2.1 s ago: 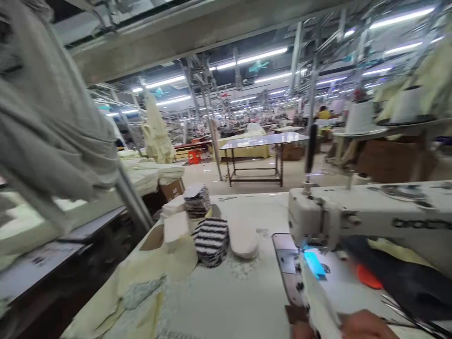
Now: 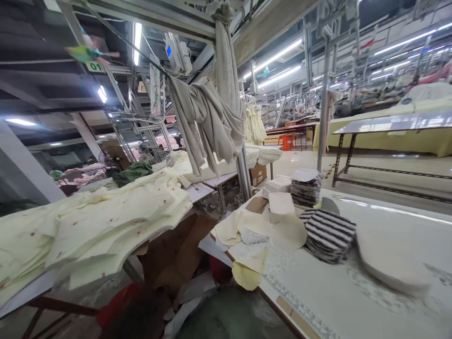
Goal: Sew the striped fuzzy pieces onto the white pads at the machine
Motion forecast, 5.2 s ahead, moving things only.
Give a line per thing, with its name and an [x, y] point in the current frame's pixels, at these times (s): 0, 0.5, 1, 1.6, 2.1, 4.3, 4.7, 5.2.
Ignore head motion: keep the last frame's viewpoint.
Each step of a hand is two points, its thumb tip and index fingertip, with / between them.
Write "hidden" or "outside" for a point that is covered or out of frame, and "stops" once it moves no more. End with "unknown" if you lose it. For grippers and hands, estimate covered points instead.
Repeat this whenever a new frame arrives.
white fabric pad: [391, 256] [391, 256] [391, 256] [391, 256] [391, 256] outside outside outside
black-and-white striped fuzzy piece: [328, 227] [328, 227] [328, 227] [328, 227] [328, 227] [328, 227] [329, 229] [351, 230]

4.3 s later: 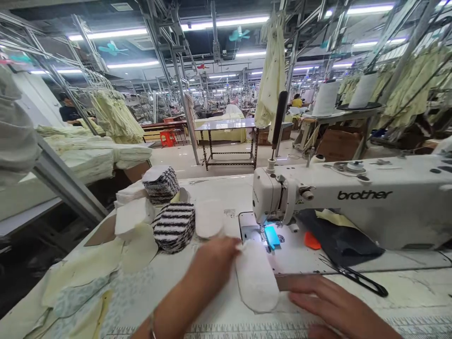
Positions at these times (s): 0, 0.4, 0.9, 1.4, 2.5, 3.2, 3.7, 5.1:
black-and-white striped fuzzy piece: [174, 220] [174, 221] [177, 217] [255, 269] [252, 268] [251, 267] [254, 267] [261, 267]
left hand: [231, 248]/[238, 243] [179, 205]/[179, 206] [175, 202]/[177, 202] [250, 241]/[251, 241] [250, 239]/[250, 240] [249, 237]/[249, 240] [248, 237]/[248, 240] [262, 247]/[267, 246]
right hand: [308, 321]/[289, 299] [274, 306]/[259, 292] [276, 308]/[262, 292] [278, 307]/[264, 276] [272, 291]/[268, 293] [275, 290]/[269, 287] [279, 290]/[271, 293] [281, 282]/[276, 285]

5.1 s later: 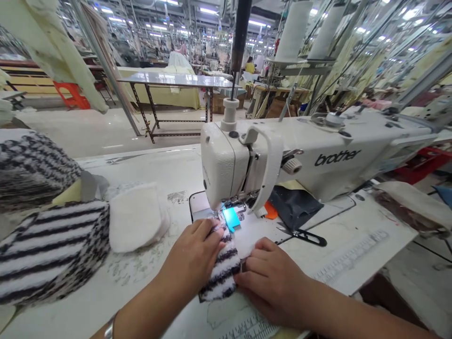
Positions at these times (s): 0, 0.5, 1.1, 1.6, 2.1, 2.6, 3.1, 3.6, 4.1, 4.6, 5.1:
black-and-white striped fuzzy piece: [219, 263] [213, 260] [216, 267] [221, 263] [219, 259] [218, 256] [209, 236] [204, 219] [195, 212] [188, 221] [208, 241]
left hand: [220, 240]/[226, 235] [208, 219]/[203, 226] [212, 227]/[209, 230] [224, 244]/[226, 228] [223, 235]/[226, 224] [229, 250]/[235, 246] [223, 234]/[227, 231] [218, 231]/[221, 236] [218, 223]/[215, 228] [214, 221]/[215, 221] [204, 250]/[205, 251]
right hand: [244, 281]/[238, 284] [247, 284]/[241, 287] [249, 290]/[244, 294] [248, 283]/[240, 287] [247, 277]/[240, 281] [246, 278]/[239, 280] [231, 246]/[232, 247] [232, 238]/[227, 237] [237, 233]/[232, 233] [240, 228]/[234, 228] [245, 247]/[241, 249]

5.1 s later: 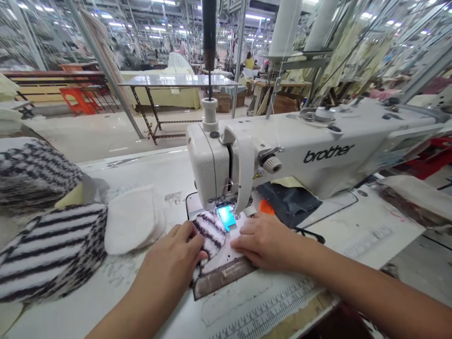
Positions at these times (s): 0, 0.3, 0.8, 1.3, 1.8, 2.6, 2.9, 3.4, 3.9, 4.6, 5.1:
black-and-white striped fuzzy piece: [203, 240] [195, 234] [200, 240] [206, 235] [208, 235] [203, 229] [206, 234] [207, 242] [205, 240] [207, 242] [206, 236]
left hand: [199, 249]/[200, 250] [193, 234]/[193, 240] [198, 249]/[203, 240] [218, 243]/[217, 247] [216, 245]/[223, 241] [215, 235]/[221, 235] [214, 233]/[219, 232] [218, 238]/[218, 237] [207, 233]/[215, 236] [211, 252]/[218, 244] [218, 252]/[224, 246]
right hand: [239, 246]/[236, 248] [226, 247]/[220, 240] [225, 247]/[230, 249] [225, 246]/[230, 248] [226, 246]/[230, 248] [227, 242]/[228, 242] [227, 241]/[228, 243] [228, 240]/[230, 243] [229, 239]/[230, 240] [232, 261]/[233, 263] [232, 262]/[233, 264]

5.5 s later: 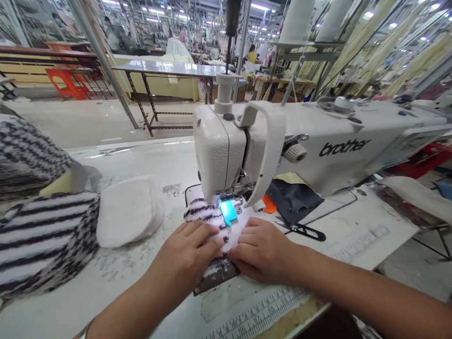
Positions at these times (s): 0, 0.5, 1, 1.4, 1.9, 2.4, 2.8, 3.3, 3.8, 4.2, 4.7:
white fabric pad: hidden hidden hidden hidden hidden [185, 295] [186, 301] [191, 305] [216, 273] [207, 249] [205, 222]
black-and-white striped fuzzy piece: [208, 228] [207, 217] [197, 201] [193, 192] [192, 192] hidden hidden hidden hidden hidden hidden
left hand: [220, 248]/[226, 243] [219, 237]/[221, 238] [214, 215]/[211, 217] [209, 208]/[208, 210] [210, 209]/[209, 209] unknown
right hand: [235, 257]/[236, 261] [232, 247]/[235, 250] [228, 230]/[229, 232] [229, 230]/[227, 232] [227, 230]/[226, 232] [241, 306]/[227, 220] [248, 284]/[229, 230] [236, 287]/[229, 236] [240, 263]/[229, 261] [226, 267]/[224, 259] [223, 240]/[220, 233]

